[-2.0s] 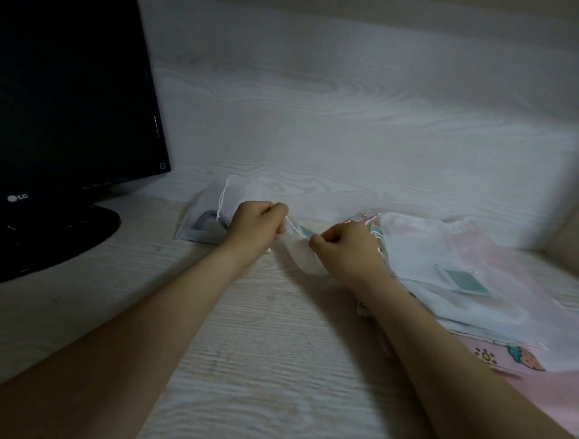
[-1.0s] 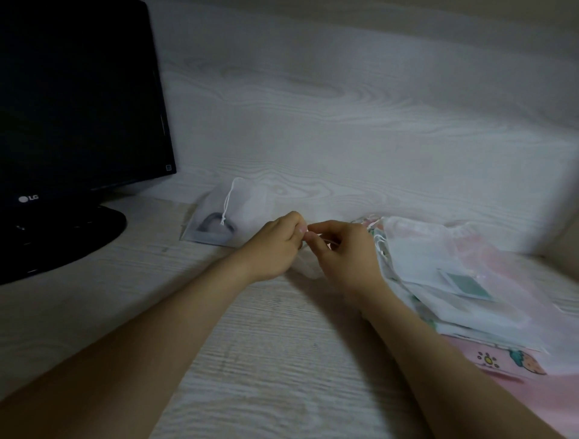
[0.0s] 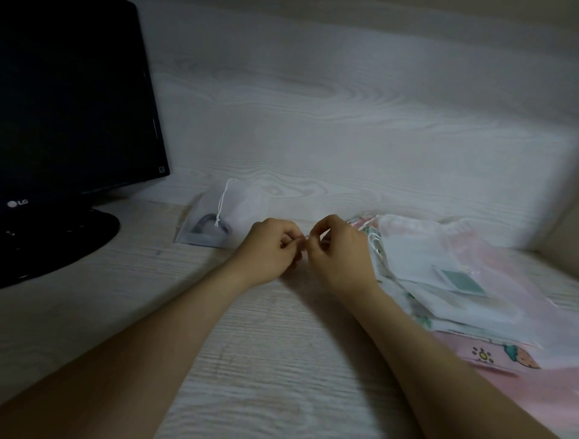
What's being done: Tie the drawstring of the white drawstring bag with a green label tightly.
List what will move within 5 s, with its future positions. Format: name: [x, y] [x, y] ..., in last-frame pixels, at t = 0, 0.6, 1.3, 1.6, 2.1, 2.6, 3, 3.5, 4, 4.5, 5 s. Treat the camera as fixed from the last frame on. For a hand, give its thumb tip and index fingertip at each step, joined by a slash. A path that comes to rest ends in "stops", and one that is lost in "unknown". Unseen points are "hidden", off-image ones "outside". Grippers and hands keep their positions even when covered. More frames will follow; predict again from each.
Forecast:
white drawstring bag with green label: [303, 253] [298, 231] [309, 256] [303, 258] [302, 257] [306, 258] [306, 259] [301, 250] [304, 254] [303, 259] [306, 258]
left hand: [299, 243]/[305, 250] [305, 249]/[307, 258] [304, 245]/[312, 252] [301, 237]/[307, 250] [302, 233]/[309, 241] [304, 237]/[312, 243] [301, 255]/[312, 245] [303, 233]/[303, 224] [305, 232]/[308, 226] [299, 232]/[302, 231] [309, 230]/[306, 237]
right hand: [312, 234]/[314, 239] [319, 222]/[312, 216] [336, 222]/[323, 184] [303, 240]/[303, 246] [310, 243]/[311, 233] [314, 244]/[304, 237] [318, 249]/[307, 246] [313, 232]/[308, 234] [318, 240]/[308, 243] [313, 243]/[304, 240] [317, 236]/[306, 238]

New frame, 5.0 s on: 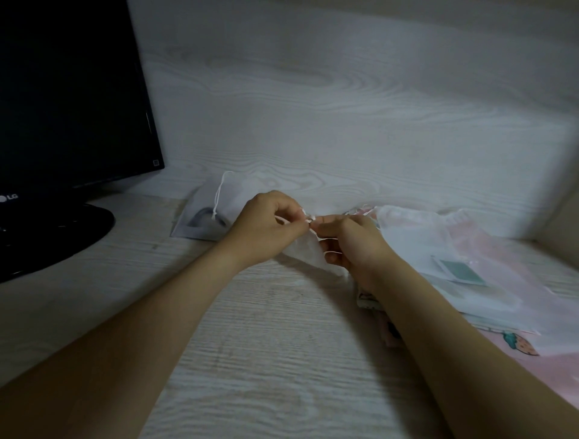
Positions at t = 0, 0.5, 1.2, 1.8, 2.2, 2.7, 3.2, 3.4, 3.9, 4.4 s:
white drawstring bag with green label: [305, 250] [300, 251] [299, 248] [303, 241] [301, 240] [292, 228] [309, 223] [266, 218] [233, 195] [221, 196]
left hand: [307, 221]/[304, 229] [255, 206]/[264, 224] [288, 204]/[284, 215] [270, 192]/[270, 204] [253, 207]/[265, 201] [286, 202]/[300, 210] [271, 203]/[283, 205] [218, 189]/[228, 189] [205, 201]/[213, 161] [207, 177]/[204, 187]
right hand: [315, 228]/[305, 229] [313, 227]/[308, 233] [309, 228]/[304, 233] [335, 222]/[326, 234] [334, 215]/[328, 218] [345, 192]/[345, 192] [347, 186]/[323, 186] [302, 219]/[310, 198] [260, 228]/[260, 184] [249, 213]/[245, 194]

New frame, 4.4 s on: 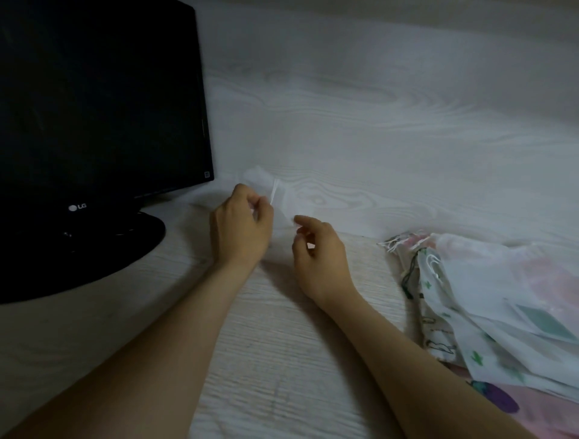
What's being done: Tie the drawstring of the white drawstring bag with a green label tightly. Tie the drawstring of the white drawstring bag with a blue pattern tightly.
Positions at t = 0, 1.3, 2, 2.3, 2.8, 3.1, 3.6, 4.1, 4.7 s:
white drawstring bag with green label: [274, 215] [267, 232] [289, 235] [299, 262] stops
white drawstring bag with blue-green patch: [502, 286] [502, 286] [502, 286] [502, 286] [502, 286] [504, 280] [374, 260] [361, 245] [357, 247]
left hand: [261, 195]/[257, 205] [256, 239]/[250, 208] [277, 245]/[272, 229] [368, 284]/[366, 282] [387, 302]/[387, 287] [381, 300]/[384, 286] [340, 264]/[345, 223] [324, 227]/[319, 222] [319, 228]/[327, 231]
right hand: [301, 235]/[298, 214] [292, 263]/[298, 213] [322, 256]/[318, 241] [377, 230]/[364, 223] [439, 303]/[447, 275] [461, 292]/[459, 276] [418, 290]/[379, 256] [418, 260]/[408, 257] [412, 264]/[400, 254]

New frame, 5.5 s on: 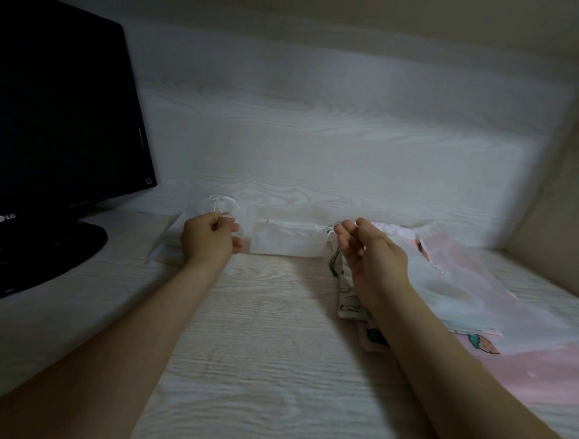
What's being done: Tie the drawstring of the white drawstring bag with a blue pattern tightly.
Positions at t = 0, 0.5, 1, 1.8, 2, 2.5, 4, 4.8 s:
white drawstring bag with blue-green patch: [288, 238] [286, 246] [286, 248] [287, 256] [291, 257] [297, 266] [296, 271] [297, 277]
left hand: [224, 223]/[233, 224] [236, 229]/[239, 219] [235, 226]/[246, 227] [248, 218]/[253, 223] [262, 221]/[270, 208] [295, 271]/[298, 222] [294, 244]/[295, 254] [304, 253]/[308, 267]
right hand: [356, 229]/[354, 223] [353, 232]/[345, 220] [349, 259]/[338, 238] [323, 252]/[316, 255] [310, 259]/[305, 257] [308, 260]/[302, 262] [315, 239]/[329, 268] [319, 240]/[316, 216]

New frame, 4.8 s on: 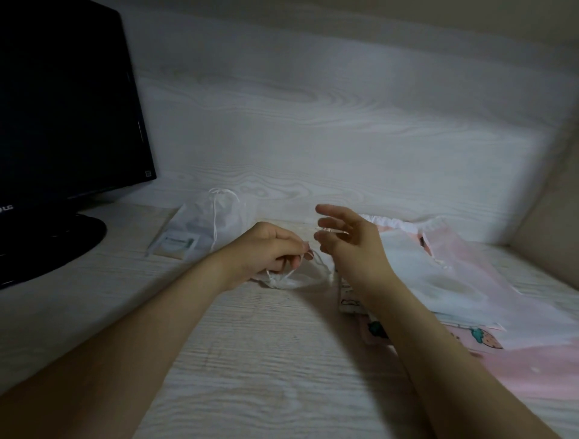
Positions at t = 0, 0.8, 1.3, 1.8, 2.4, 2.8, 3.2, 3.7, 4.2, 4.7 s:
white drawstring bag with blue-green patch: [299, 271] [298, 262] [302, 256] [291, 255] [301, 250] [293, 255] [293, 261] [300, 253] [297, 251] [293, 263]
left hand: [305, 247]/[309, 261] [291, 250]/[290, 242] [305, 240]/[304, 246] [276, 192]/[280, 211] [294, 241]/[286, 231] [284, 249]/[269, 257] [297, 251]/[275, 267] [294, 230]/[282, 249] [291, 220]/[280, 246] [298, 218]/[287, 236]
right hand: [321, 233]/[318, 209] [312, 250]/[307, 253] [317, 234]/[314, 247] [312, 229]/[303, 239] [331, 236]/[340, 256] [304, 260]/[301, 272] [308, 262]/[299, 267] [311, 239]/[311, 257] [308, 233]/[305, 240] [296, 255]/[295, 262]

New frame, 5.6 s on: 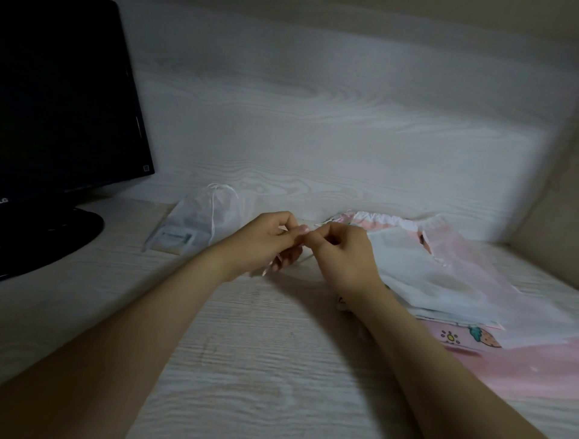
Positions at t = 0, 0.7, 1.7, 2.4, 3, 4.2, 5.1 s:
white drawstring bag with blue-green patch: [303, 263] [295, 256] [292, 256] [297, 263] [302, 267] [303, 258] [296, 251]
left hand: [309, 228]/[298, 245] [295, 248]/[292, 257] [293, 249]/[294, 261] [300, 240]/[304, 248] [303, 247]/[310, 255] [296, 235]/[303, 231] [271, 197]/[287, 214]
right hand: [308, 230]/[310, 248] [304, 255]/[315, 269] [291, 258]/[294, 247] [301, 249]/[306, 240] [300, 254]/[302, 249] [311, 244]/[308, 250] [317, 235]/[312, 243]

